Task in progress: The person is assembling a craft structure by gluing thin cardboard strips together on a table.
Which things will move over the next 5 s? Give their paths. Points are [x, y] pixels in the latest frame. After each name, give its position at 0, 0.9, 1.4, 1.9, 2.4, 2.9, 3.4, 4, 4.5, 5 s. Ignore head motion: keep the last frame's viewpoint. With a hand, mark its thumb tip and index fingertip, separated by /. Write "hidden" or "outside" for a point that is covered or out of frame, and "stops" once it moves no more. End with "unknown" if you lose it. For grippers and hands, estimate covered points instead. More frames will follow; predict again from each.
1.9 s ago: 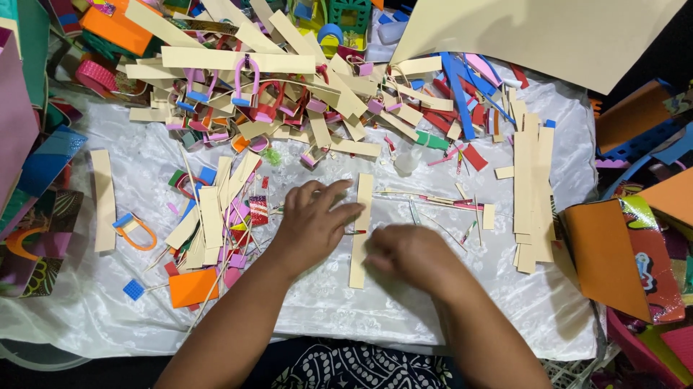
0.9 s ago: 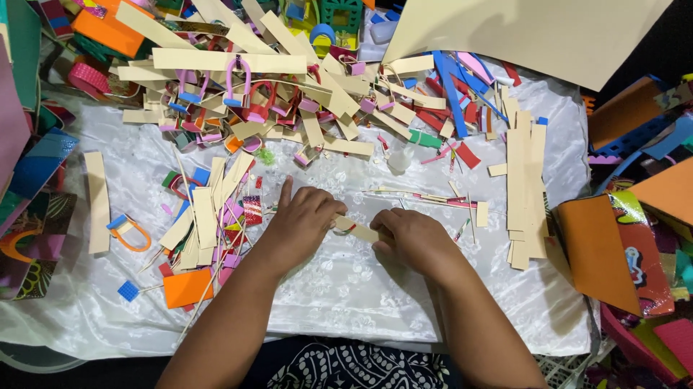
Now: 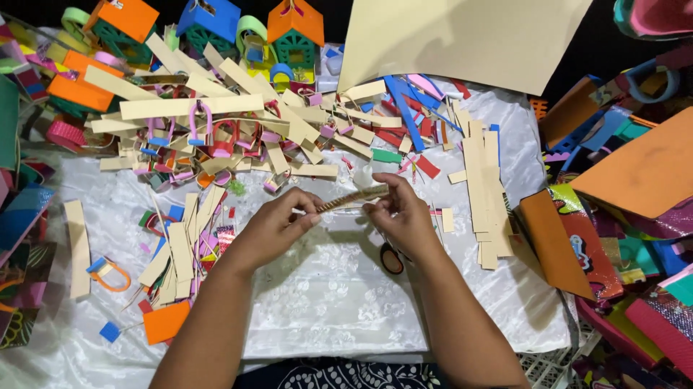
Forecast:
beige cardboard strip with small red tab: [351, 199] [281, 198] [279, 198] [290, 202] [291, 203] [273, 199] [301, 214] [319, 193] [307, 205] [331, 208]
scissors with black and orange handles: [388, 250] [363, 244] [337, 246] [337, 240] [337, 236] [359, 243] [351, 271] stops
left hand: [317, 219]/[309, 216] [290, 219]/[292, 191] [291, 219]/[298, 194] [304, 225]/[308, 200] [306, 226]/[310, 199] [289, 219]/[293, 195] [316, 241]/[324, 219] [255, 184]/[262, 178] [305, 209]/[295, 206] [306, 219]/[304, 209]
right hand: [367, 212]/[374, 179] [370, 256]/[356, 228] [333, 271]/[341, 235] [326, 262]/[346, 232] [327, 258]/[351, 233] [365, 257]/[377, 240] [330, 245]/[332, 232] [345, 228]/[345, 229] [338, 228]/[328, 228] [339, 226]/[337, 219]

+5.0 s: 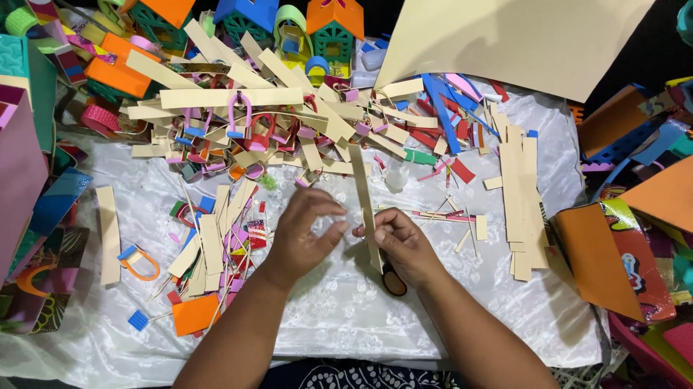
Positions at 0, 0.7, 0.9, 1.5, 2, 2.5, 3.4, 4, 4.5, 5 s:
left hand: [345, 221]/[344, 211] [358, 228]/[358, 230] [357, 230]/[356, 230] [355, 227]/[356, 228] [356, 223]/[355, 227] [353, 226]/[355, 228] [353, 227]/[356, 229] [354, 227]/[354, 221] [353, 227]/[355, 221] [353, 228]/[353, 227]
right hand: [374, 229]/[371, 221] [369, 239]/[368, 229] [367, 238]/[366, 227] [367, 237]/[368, 223] [369, 237]/[369, 221] [367, 237]/[368, 219] [366, 241]/[366, 221] [373, 237]/[373, 216] stops

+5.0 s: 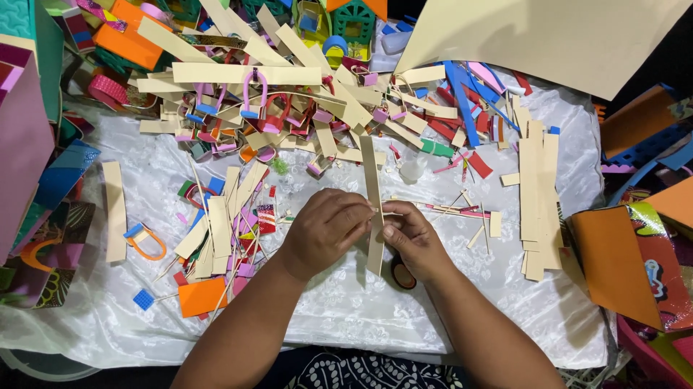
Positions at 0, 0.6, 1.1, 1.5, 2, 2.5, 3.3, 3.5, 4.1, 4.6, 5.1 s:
beige cardboard strip with small red tab: [374, 205] [374, 206] [375, 205] [377, 206] [383, 215] stops
right hand: [386, 229]/[383, 207] [383, 230]/[380, 205] [378, 230]/[377, 204] [382, 229]/[378, 204] [391, 226]/[384, 205] [391, 224]/[382, 207] [399, 217]/[386, 207] [399, 216]/[386, 208] [398, 215]/[385, 208] [393, 216]/[383, 206] [392, 218]/[382, 206]

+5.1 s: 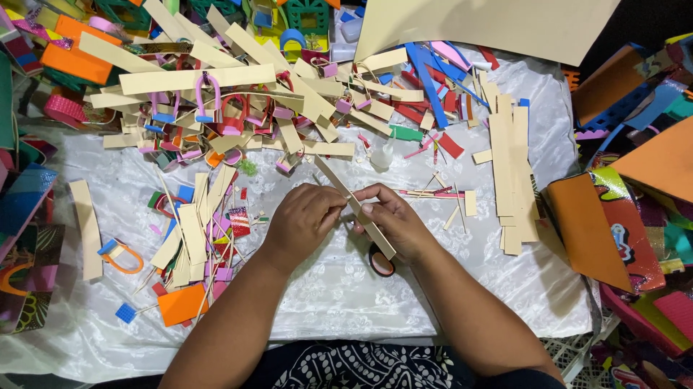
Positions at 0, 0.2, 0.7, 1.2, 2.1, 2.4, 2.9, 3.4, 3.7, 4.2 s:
beige cardboard strip with small red tab: [356, 207] [355, 207] [354, 206] [353, 206] [351, 205] [351, 204] [349, 204] [347, 203] [347, 203] [345, 198]
right hand: [362, 208]/[353, 196] [362, 208]/[354, 196] [360, 211]/[354, 195] [361, 210]/[353, 196] [357, 214]/[351, 195] [357, 216]/[350, 195] [355, 214]/[350, 190] [351, 218]/[346, 194] stops

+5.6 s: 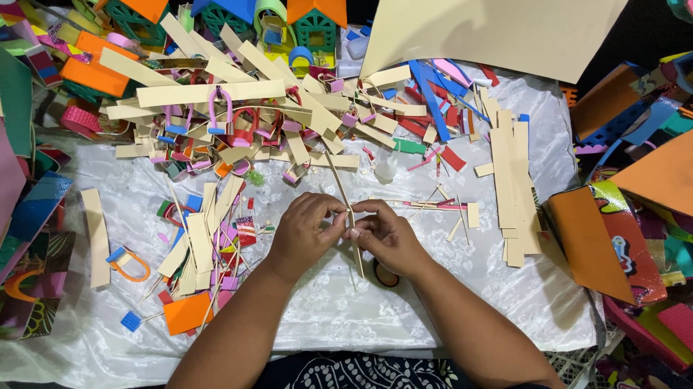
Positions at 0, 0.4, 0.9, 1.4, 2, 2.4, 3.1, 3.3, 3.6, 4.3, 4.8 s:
left hand: [345, 213]/[343, 211] [346, 213]/[343, 211] [346, 213]/[344, 211] [345, 213]/[343, 212] [338, 210]/[333, 199] [338, 209]/[336, 199] [345, 212]/[344, 209] [345, 212]/[344, 210] [344, 212]/[343, 211] [343, 213]/[344, 210] [344, 213]/[342, 204]
right hand: [351, 233]/[350, 210] [349, 233]/[348, 211] [349, 233]/[349, 211] [349, 234]/[348, 211] [358, 224]/[359, 199] [362, 220]/[357, 198] [352, 231]/[352, 207] [350, 232]/[350, 208] [350, 232]/[349, 209] [349, 232]/[349, 208] [352, 230]/[354, 207]

